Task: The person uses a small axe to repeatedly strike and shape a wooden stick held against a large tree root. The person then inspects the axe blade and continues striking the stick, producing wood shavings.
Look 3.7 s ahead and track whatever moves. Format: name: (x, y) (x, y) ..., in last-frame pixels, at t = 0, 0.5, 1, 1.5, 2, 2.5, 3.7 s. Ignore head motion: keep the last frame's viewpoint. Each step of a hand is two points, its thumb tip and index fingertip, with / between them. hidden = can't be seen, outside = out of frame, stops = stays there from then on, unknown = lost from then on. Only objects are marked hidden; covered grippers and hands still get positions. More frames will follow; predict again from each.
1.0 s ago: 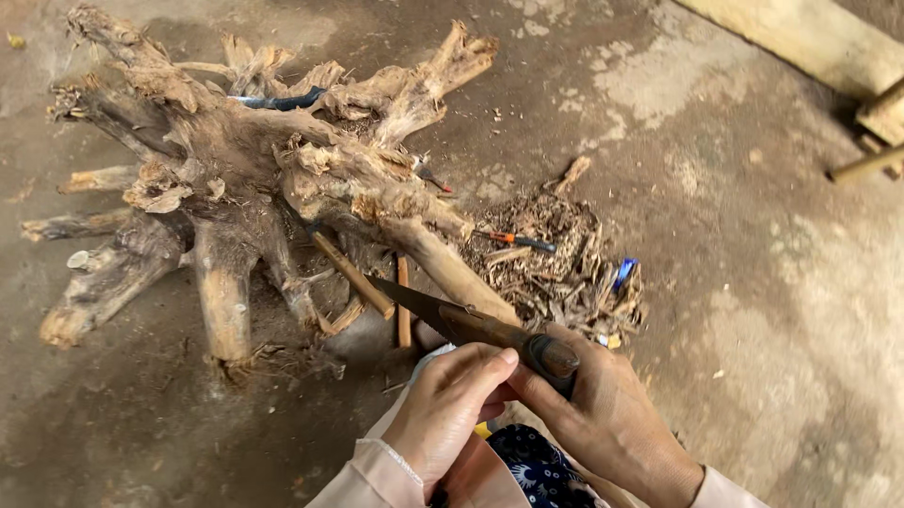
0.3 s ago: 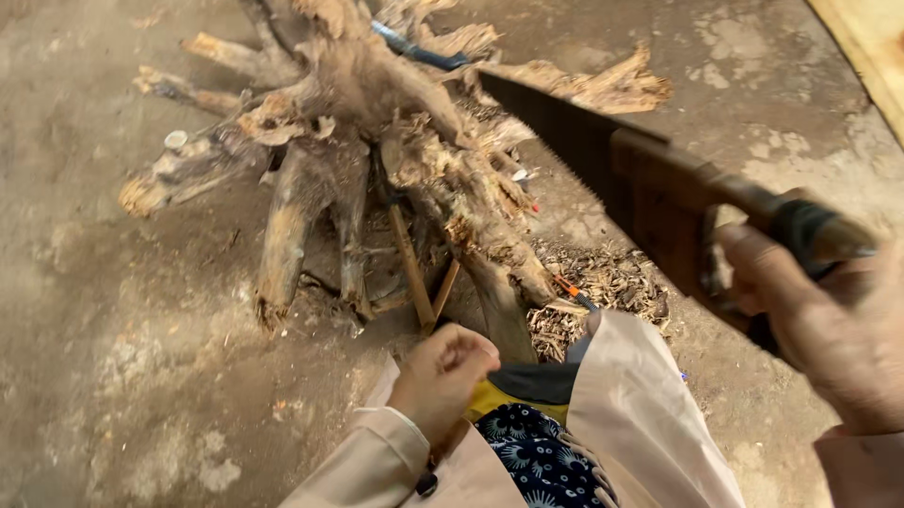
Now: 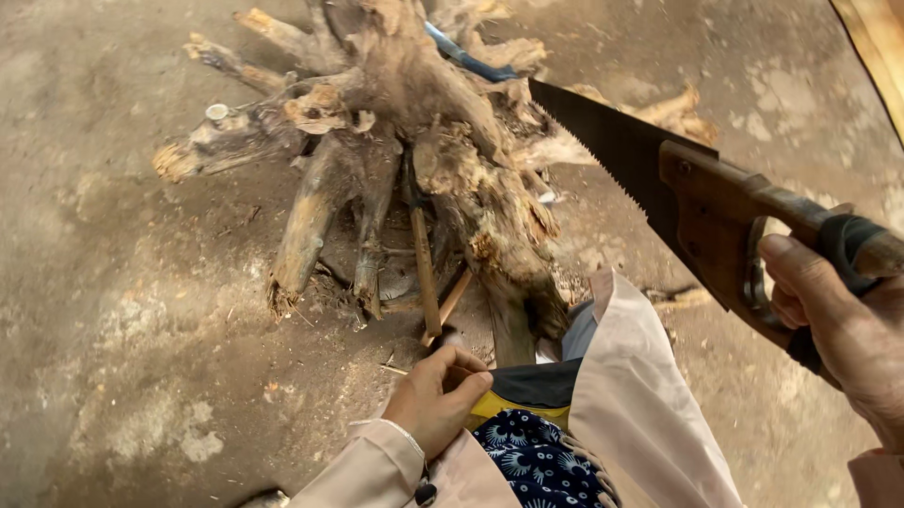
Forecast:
hand saw with wooden handle: (698, 206) (456, 174) (389, 213) (386, 232) (396, 239) (398, 245) (362, 249)
left hand: (487, 379)/(482, 381) (498, 338)/(490, 343) (550, 285)/(485, 282) (571, 311)/(511, 291) (615, 313)/(552, 285) (602, 318)/(543, 279) (558, 384)/(515, 379)
right hand: (769, 245)/(767, 251) (496, 160)/(528, 178) (400, 205)/(419, 199) (399, 225)/(414, 216) (411, 234)/(422, 231) (421, 243)/(429, 242) (369, 250)/(379, 245)

